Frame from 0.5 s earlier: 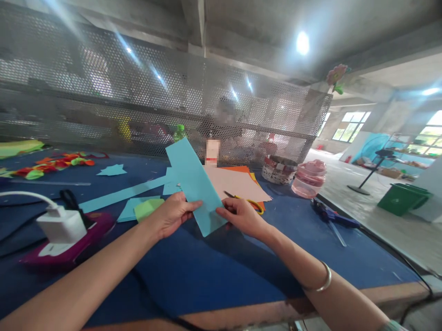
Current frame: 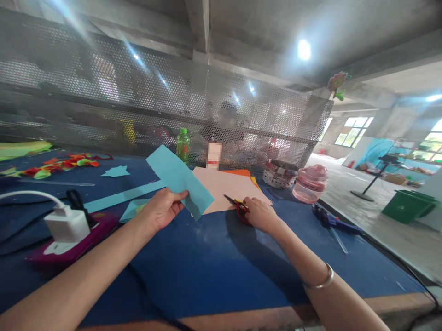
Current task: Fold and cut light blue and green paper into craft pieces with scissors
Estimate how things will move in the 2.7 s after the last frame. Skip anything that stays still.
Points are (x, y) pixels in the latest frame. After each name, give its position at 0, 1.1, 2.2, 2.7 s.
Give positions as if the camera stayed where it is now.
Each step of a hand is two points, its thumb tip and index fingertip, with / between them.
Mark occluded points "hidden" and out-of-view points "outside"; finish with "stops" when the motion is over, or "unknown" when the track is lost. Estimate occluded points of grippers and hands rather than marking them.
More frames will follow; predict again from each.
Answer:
light blue paper sheet: (180, 180) (159, 168) (182, 172) (177, 162)
red and yellow handled scissors: (240, 207) (225, 223) stops
left hand: (189, 193)/(189, 185) (175, 182)/(172, 175) (193, 193)/(194, 188) (193, 190)/(195, 186)
right hand: (249, 213)/(245, 207) (226, 207)/(209, 227) (221, 218)/(207, 224) (223, 219)/(205, 224)

